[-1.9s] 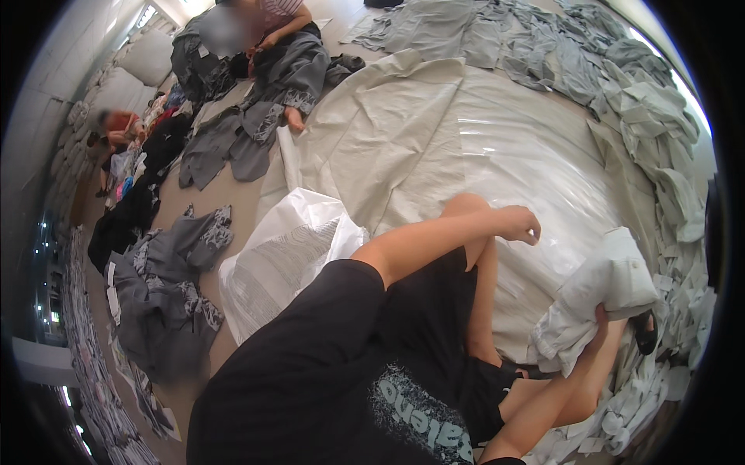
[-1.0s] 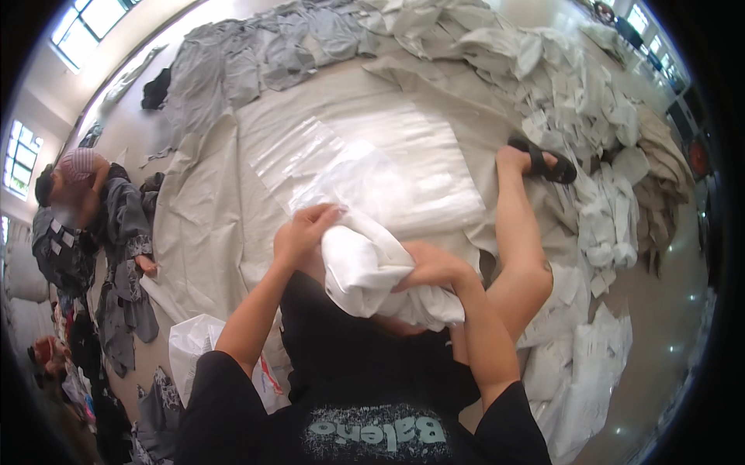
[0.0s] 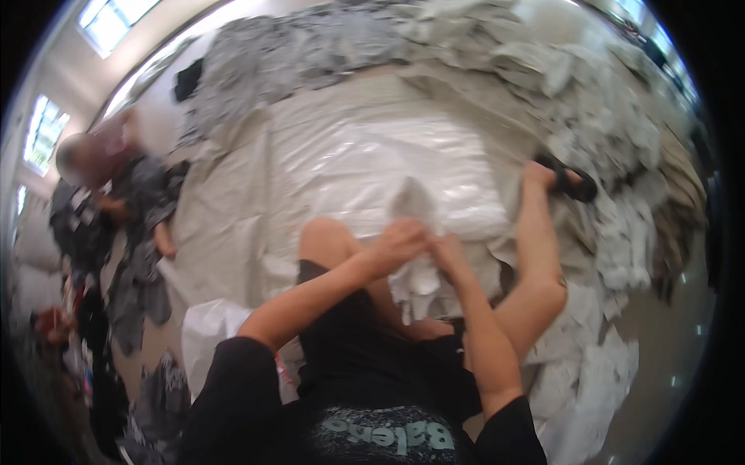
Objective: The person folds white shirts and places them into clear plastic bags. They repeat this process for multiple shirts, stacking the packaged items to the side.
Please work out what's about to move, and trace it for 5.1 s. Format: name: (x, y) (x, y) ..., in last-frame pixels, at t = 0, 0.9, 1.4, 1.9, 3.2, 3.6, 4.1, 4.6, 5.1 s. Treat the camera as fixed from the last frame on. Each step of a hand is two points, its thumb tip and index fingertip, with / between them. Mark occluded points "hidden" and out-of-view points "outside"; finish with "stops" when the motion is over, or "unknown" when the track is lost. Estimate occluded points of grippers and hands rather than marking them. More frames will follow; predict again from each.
folded white shirt: (413, 227) (449, 227) (452, 221) (437, 188) (430, 203) (431, 206) (443, 204) (426, 168) (409, 207)
clear plastic bag: (390, 186) (436, 182) (465, 189) (435, 179) (429, 196) (430, 200) (445, 199) (428, 167) (408, 207)
left hand: (418, 245)/(436, 236) (405, 217)/(406, 209) (408, 262)/(403, 259) (422, 229)/(423, 219) (399, 253)/(401, 249) (396, 252)/(397, 247) (406, 250)/(408, 243) (383, 121)/(380, 123) (334, 151)/(336, 152)
right hand: (421, 242)/(423, 237) (464, 213)/(449, 211) (459, 207)/(464, 203) (426, 198)/(469, 169) (426, 238)/(457, 215) (459, 261)/(460, 249) (484, 239)/(485, 231) (509, 159)/(515, 164) (488, 229)/(495, 230)

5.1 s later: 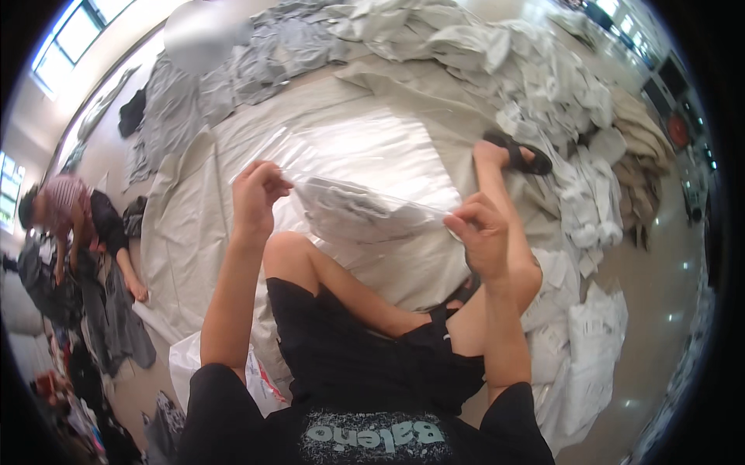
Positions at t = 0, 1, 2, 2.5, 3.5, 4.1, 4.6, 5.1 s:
folded white shirt: (359, 210) (407, 244) (421, 224) (410, 221) (620, 271) (578, 307) stops
clear plastic bag: (359, 210) (407, 244) (421, 224) (410, 221) (620, 271) (578, 307) stops
white collared shirt with oval logo: (591, 207) (591, 207) (591, 207) (591, 207) hidden (595, 214) (606, 147) (424, 74)
left hand: (276, 168)/(278, 168) (388, 206)/(388, 206) (347, 225)/(342, 214) (388, 207)/(374, 216) (347, 233)/(346, 203) (376, 229)/(384, 204) (359, 181)/(359, 163) (356, 9)/outside
right hand: (443, 218)/(450, 217) (429, 227)/(429, 224) (411, 192)/(429, 173) (393, 196)/(408, 175) (631, 327)/(627, 308) (606, 234)/(610, 248) (661, 76)/(653, 69) outside

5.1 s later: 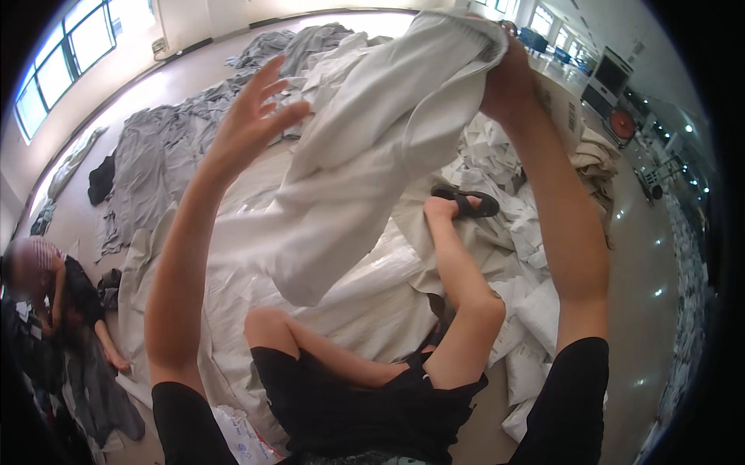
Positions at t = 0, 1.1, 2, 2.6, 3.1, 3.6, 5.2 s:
white collared shirt with oval logo: (367, 151) (252, 232) (297, 307) (302, 317) (304, 313) (270, 281) (298, 251)
left hand: (308, 109)/(285, 65) (153, 157)/(158, 152) (245, 391)/(234, 383) (293, 407)/(302, 391) (261, 395)/(262, 377) (141, 286)/(132, 288) (197, 301)/(190, 301)
right hand: (458, 45)/(453, 22) (329, 214)/(330, 222) (374, 352)/(367, 343) (328, 404)/(318, 394) (369, 353)/(351, 330) (412, 212)/(405, 202) (292, 249)/(282, 229)

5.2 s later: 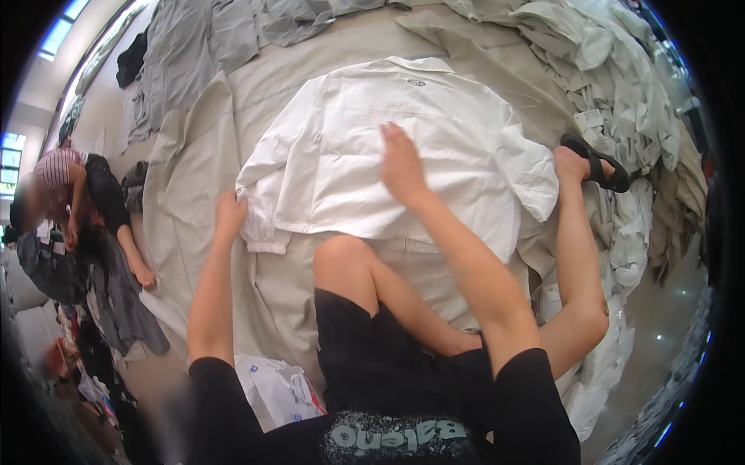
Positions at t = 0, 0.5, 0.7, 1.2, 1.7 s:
white collared shirt with oval logo: (396, 157) (422, 148) (431, 155) (439, 160) (445, 161)
left hand: (246, 198)/(236, 195) (395, 136)/(395, 124) (402, 183)/(397, 151) (374, 217)/(381, 198) (381, 180)/(384, 160)
right hand: (391, 156)/(384, 126) (397, 142)/(394, 130) (495, 172)/(455, 164) (503, 155)/(494, 149) (498, 187)/(485, 189)

